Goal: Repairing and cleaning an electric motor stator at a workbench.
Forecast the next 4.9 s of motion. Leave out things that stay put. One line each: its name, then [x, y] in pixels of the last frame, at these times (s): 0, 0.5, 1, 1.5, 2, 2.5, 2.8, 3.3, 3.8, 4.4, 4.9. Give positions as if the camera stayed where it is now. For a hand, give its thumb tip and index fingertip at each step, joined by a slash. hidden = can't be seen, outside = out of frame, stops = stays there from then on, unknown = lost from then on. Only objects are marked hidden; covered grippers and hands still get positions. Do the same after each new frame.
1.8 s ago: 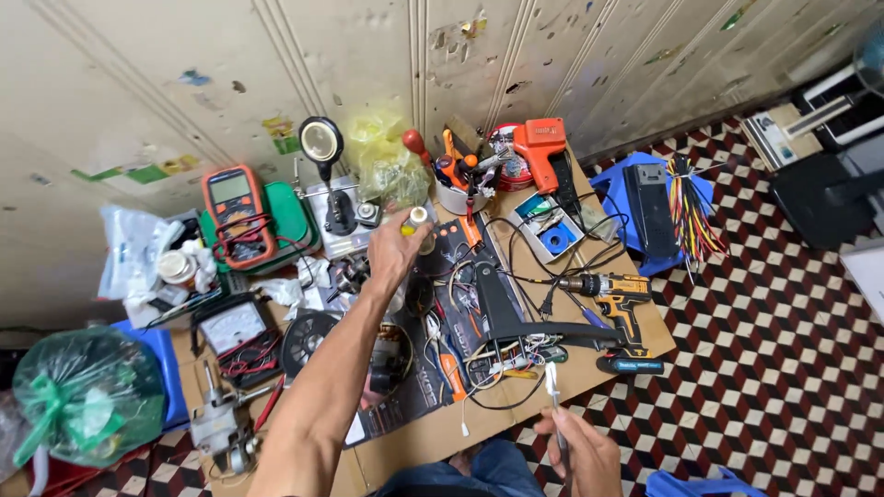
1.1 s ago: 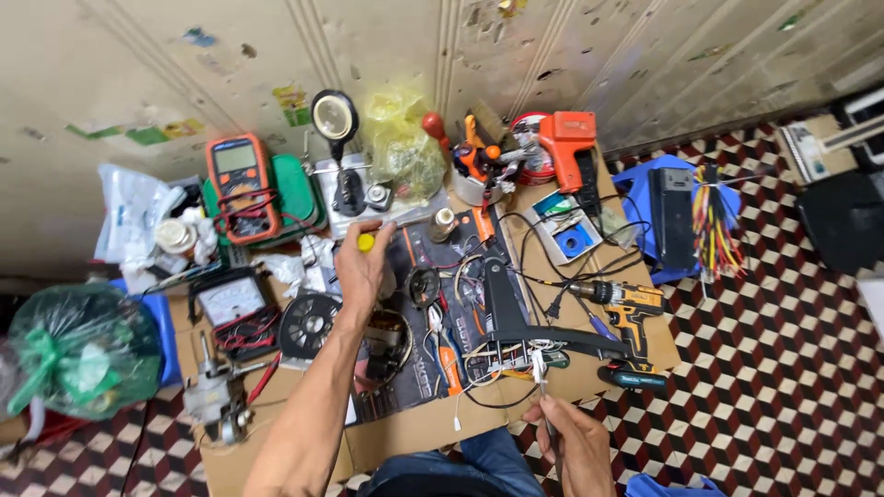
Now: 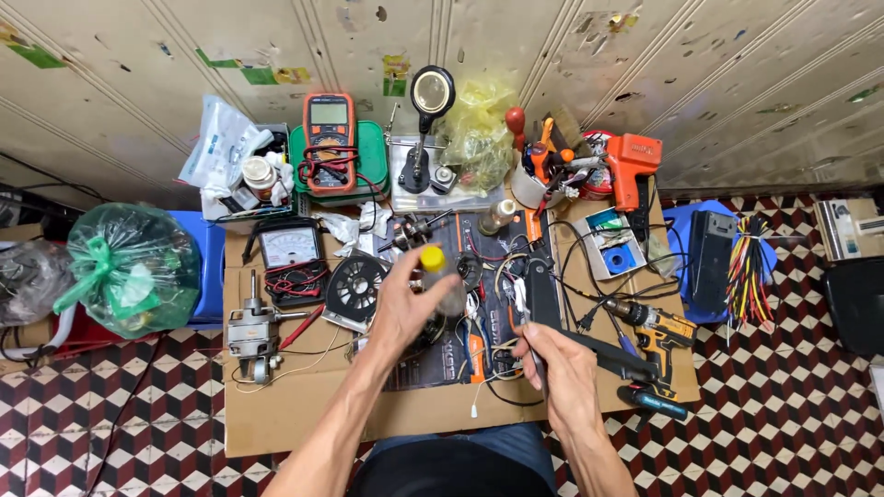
clear plastic bottle: [443, 286] [452, 341] [483, 347] [489, 354] [504, 344] [507, 356] [496, 352] [500, 355] [496, 353] [497, 348] [532, 365]
yellow bottle cap: [432, 257] [437, 311] [482, 328] [468, 340] [470, 332] [473, 349] [491, 332] [471, 347] [464, 342] [462, 326] [442, 252]
metal tweezers with white wad: [528, 326] [501, 293] hidden hidden hidden hidden hidden [507, 298] [508, 305] [514, 301] [550, 317]
left hand: [454, 282]/[437, 248] [465, 340]/[449, 297] [494, 365]/[479, 305] [490, 356]/[473, 320] [479, 350]/[477, 298] [479, 363]/[486, 321] [494, 373]/[485, 314] [480, 369]/[480, 317] [479, 361]/[474, 311] [477, 343]/[469, 298] [446, 256]/[440, 241]
right hand: [534, 329]/[516, 332] [503, 295]/[489, 291] [493, 314]/[482, 308] [503, 315]/[488, 311] [511, 305]/[498, 296] [511, 318]/[501, 313] [502, 329]/[494, 312] [509, 320]/[502, 316] [507, 319]/[499, 318] [512, 318]/[505, 318] [549, 331]/[539, 331]

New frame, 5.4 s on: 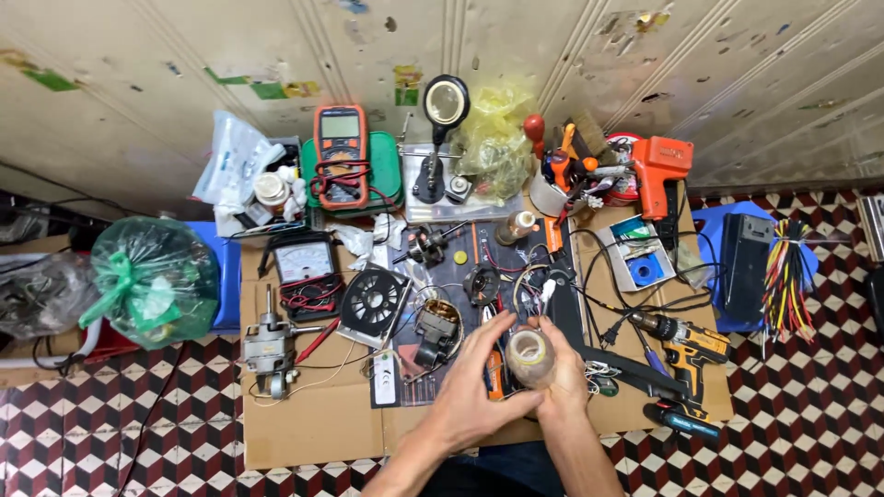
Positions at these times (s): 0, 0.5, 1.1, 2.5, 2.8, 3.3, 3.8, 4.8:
clear plastic bottle: [530, 359] [422, 322] [413, 284] [432, 275] [433, 276] [452, 257] [465, 227] [468, 221]
metal tweezers with white wad: [544, 304] [512, 306] [503, 292] [502, 280] [501, 279] [543, 297] [541, 325] [489, 359]
left hand: [529, 392]/[508, 315] [431, 347]/[411, 288] [394, 294]/[388, 240] [407, 295]/[409, 241] [424, 300]/[417, 251] [465, 269]/[444, 239] [472, 239]/[457, 214] [386, 363]/[366, 348]
right hand: [547, 322]/[536, 323] [514, 311]/[504, 315] [511, 303]/[525, 298] [502, 288]/[514, 286] [509, 289]/[514, 288] [552, 308]/[546, 327] [555, 339]/[542, 340] [498, 368]/[488, 378]

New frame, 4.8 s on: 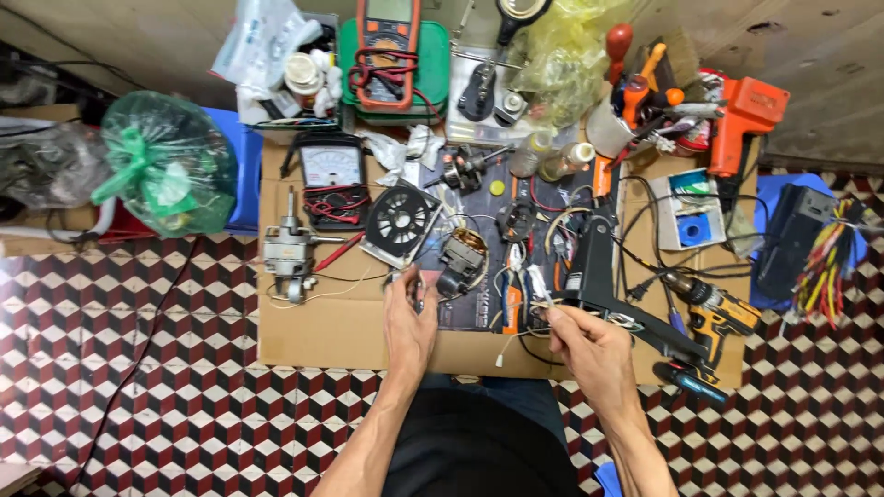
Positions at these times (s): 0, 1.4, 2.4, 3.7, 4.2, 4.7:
metal tweezers with white wad: [547, 304] [552, 331] [614, 345] [546, 313] [515, 310] [503, 309]
round metal motor end housing: [518, 221] [518, 221] [526, 224] [481, 270] [485, 289] [484, 293]
left hand: [432, 290]/[413, 271] [405, 288]/[448, 303] [521, 219]/[513, 204] [435, 248]/[479, 241] [449, 269]/[479, 249] [462, 276]/[475, 253]
right hand: [556, 315]/[543, 323] [555, 346]/[541, 350] [621, 360]/[599, 370] [556, 336]/[545, 334] [528, 330]/[529, 319] [510, 327]/[527, 332]

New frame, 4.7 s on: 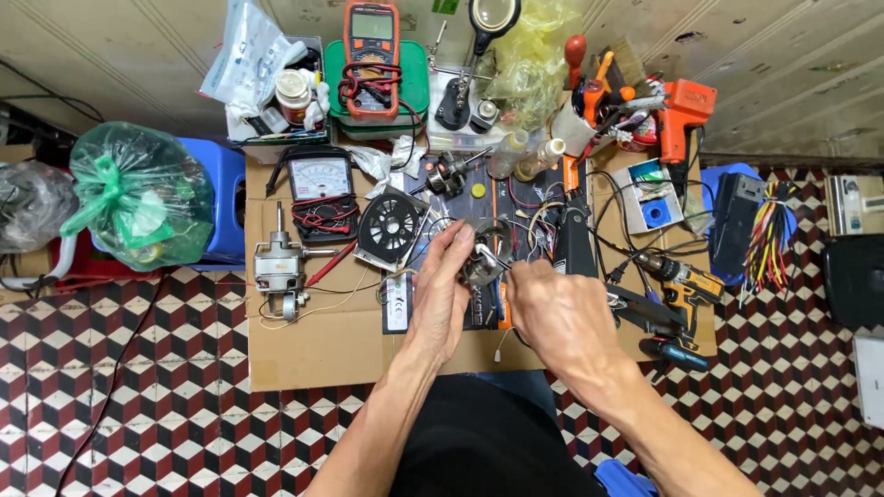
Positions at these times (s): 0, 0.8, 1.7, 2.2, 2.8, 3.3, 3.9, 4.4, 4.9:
metal tweezers with white wad: [501, 265] [506, 257] hidden hidden hidden hidden hidden [528, 258] [540, 259]
round metal motor end housing: [482, 254] [498, 263] [520, 258] [520, 260] [518, 261] [514, 264] [515, 265] [499, 244] [476, 245]
left hand: [463, 236]/[468, 223] [487, 226]/[487, 228] [515, 221]/[506, 227] [521, 221]/[509, 222] [523, 223]/[512, 228] [520, 226]/[513, 237] [525, 225]/[513, 239] [491, 221]/[487, 216] [432, 222]/[469, 230]
right hand: [511, 279]/[525, 284] [541, 284]/[522, 247] [548, 268]/[534, 239] [549, 270]/[530, 244] [550, 271]/[533, 242] [539, 269]/[531, 250] [542, 272]/[530, 255] [534, 258]/[530, 276] [550, 263]/[539, 271]

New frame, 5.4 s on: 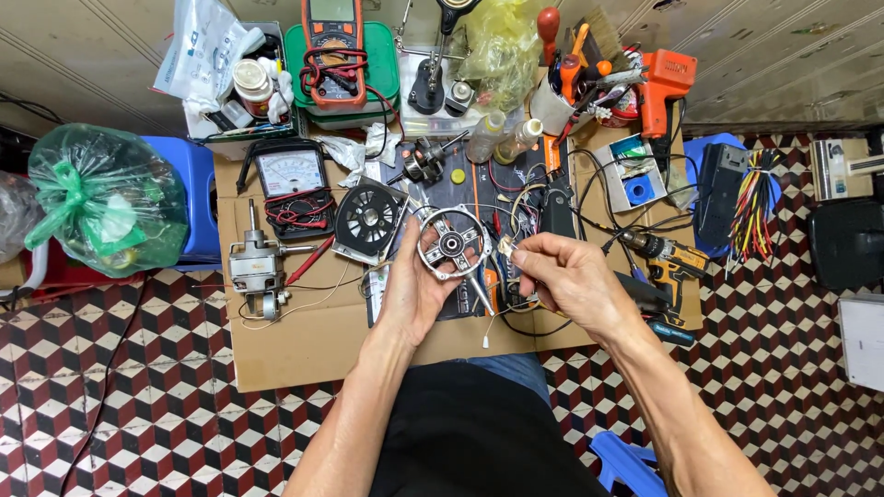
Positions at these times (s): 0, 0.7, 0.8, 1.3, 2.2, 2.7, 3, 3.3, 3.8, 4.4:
metal tweezers with white wad: [511, 251] [481, 251] [482, 250] [485, 263] [497, 250] [483, 254] [481, 258] [478, 259] [491, 263] [478, 277]
round metal motor end housing: [452, 244] [466, 257] [468, 257] [465, 259] [480, 262] [477, 268] [476, 269] [477, 275] [476, 265] [475, 264]
left hand: [411, 219]/[449, 229] [446, 233]/[468, 237] [457, 242]/[466, 236] [464, 244]/[466, 234] [459, 237]/[487, 240] [447, 232]/[479, 252] [452, 228]/[482, 248] [454, 230]/[483, 249] [446, 235]/[479, 249] [445, 235]/[486, 244]
right hand: [517, 257]/[509, 262] [488, 256]/[495, 256] [490, 259]/[496, 258] [498, 276]/[494, 261] [494, 258]/[497, 260] [490, 266]/[483, 249] [494, 268]/[485, 247] [484, 269]/[481, 253] [489, 270]/[494, 261] [480, 285]/[483, 268]

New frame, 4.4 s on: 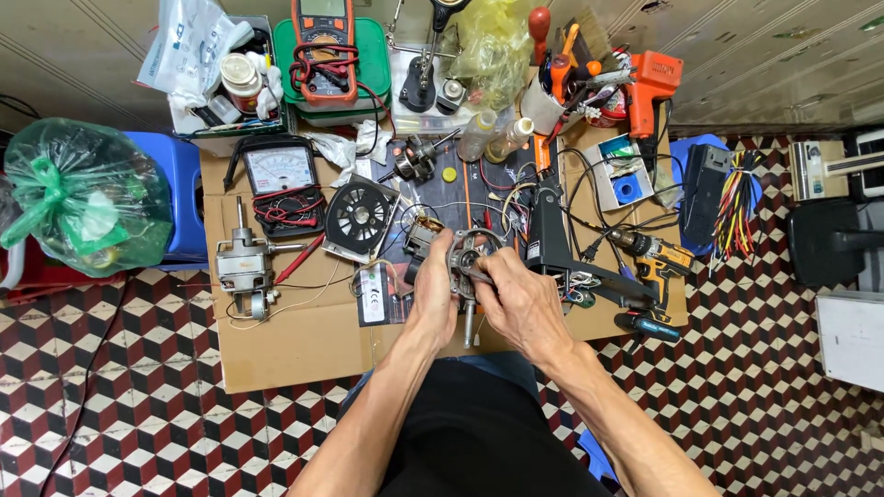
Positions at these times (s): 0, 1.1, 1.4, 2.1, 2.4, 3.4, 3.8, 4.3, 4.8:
metal tweezers with white wad: [477, 275] [494, 258] [487, 258] [493, 269] [517, 272] [529, 292] [535, 258] [496, 252] [565, 273]
left hand: [442, 232]/[483, 241] [439, 242]/[468, 237] [442, 242]/[471, 246] [439, 238]/[480, 242] [480, 258]/[474, 236] [437, 254]/[421, 235] [443, 240]/[472, 236] [444, 245]/[470, 243] [431, 240]/[456, 236]
right hand: [479, 282]/[481, 266] [479, 252]/[481, 249] [484, 262]/[487, 249] [487, 275]/[493, 268] [496, 266]/[494, 269] [524, 248]/[516, 254] [519, 251]/[513, 246] [481, 260]/[491, 253] [554, 258]/[536, 235]

